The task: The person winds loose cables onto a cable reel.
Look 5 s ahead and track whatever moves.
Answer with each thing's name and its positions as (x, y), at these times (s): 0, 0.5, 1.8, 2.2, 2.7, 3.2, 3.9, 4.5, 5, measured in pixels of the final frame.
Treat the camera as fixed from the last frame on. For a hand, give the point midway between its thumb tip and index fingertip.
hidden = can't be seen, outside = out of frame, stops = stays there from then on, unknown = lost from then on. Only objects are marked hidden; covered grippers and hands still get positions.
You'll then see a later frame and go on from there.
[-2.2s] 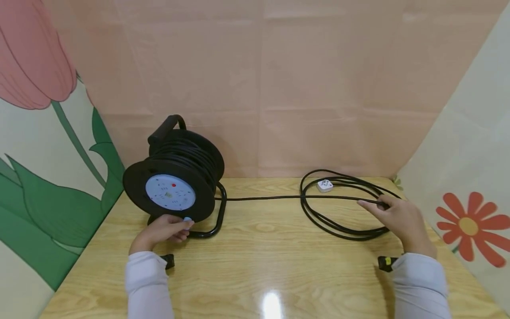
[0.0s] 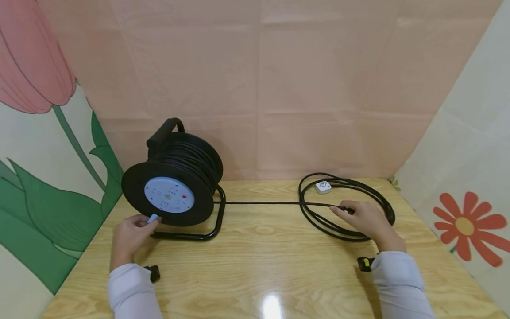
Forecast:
left hand: (169, 222) (160, 216) (144, 201) (141, 196) (139, 189) (138, 185) (140, 180) (147, 175) (158, 172)
right hand: (347, 212) (339, 214) (321, 216) (317, 218) (312, 218) (309, 219) (303, 216) (293, 210) (285, 209)

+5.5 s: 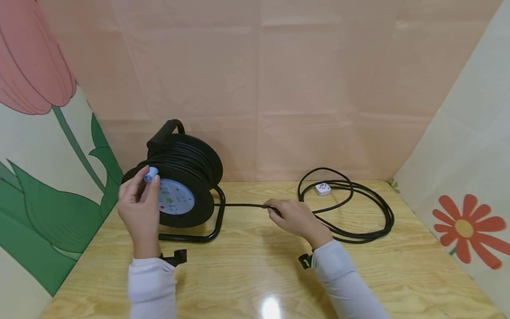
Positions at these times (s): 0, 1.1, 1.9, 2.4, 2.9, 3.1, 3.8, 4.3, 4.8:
left hand: (166, 172) (190, 176) (206, 184) (213, 189) (215, 194) (217, 199) (221, 210) (221, 217) (219, 223)
right hand: (278, 209) (265, 206) (258, 209) (253, 213) (252, 214) (253, 216) (247, 218) (242, 221) (239, 226)

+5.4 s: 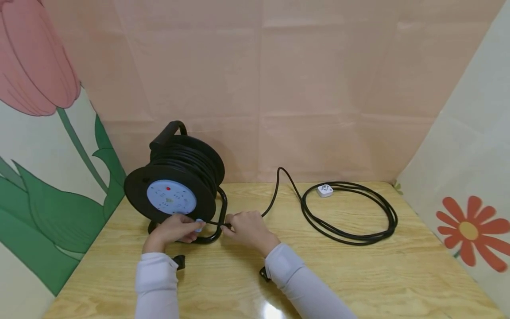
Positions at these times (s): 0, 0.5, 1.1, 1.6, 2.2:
right hand: (239, 227) (264, 230) (298, 214) (328, 203) unknown

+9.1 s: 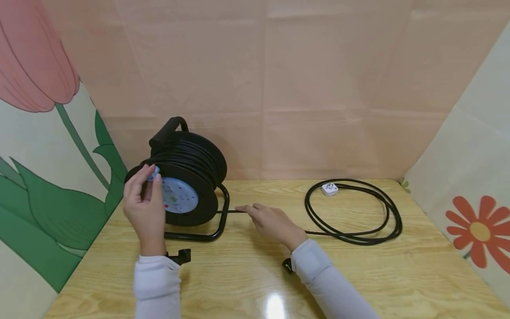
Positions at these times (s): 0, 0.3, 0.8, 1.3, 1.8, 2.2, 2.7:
left hand: (169, 171) (175, 172) (183, 173) stops
right hand: (257, 213) (252, 212) (251, 220) (280, 227) (329, 231) (361, 227) unknown

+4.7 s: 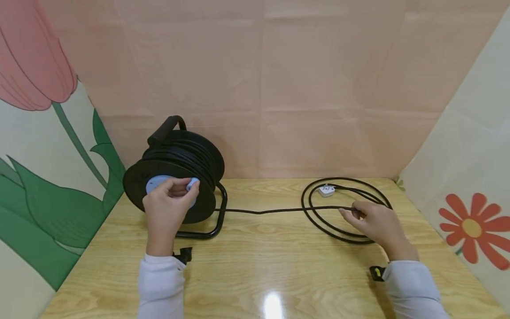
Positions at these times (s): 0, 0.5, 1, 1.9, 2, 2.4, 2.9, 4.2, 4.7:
left hand: (208, 182) (216, 190) (220, 201) (221, 212) (221, 213) (220, 218) (217, 224) (203, 228) (195, 227)
right hand: (362, 217) (355, 219) (345, 221) (332, 225) (330, 226) (324, 226) (314, 225) (301, 224) (294, 223)

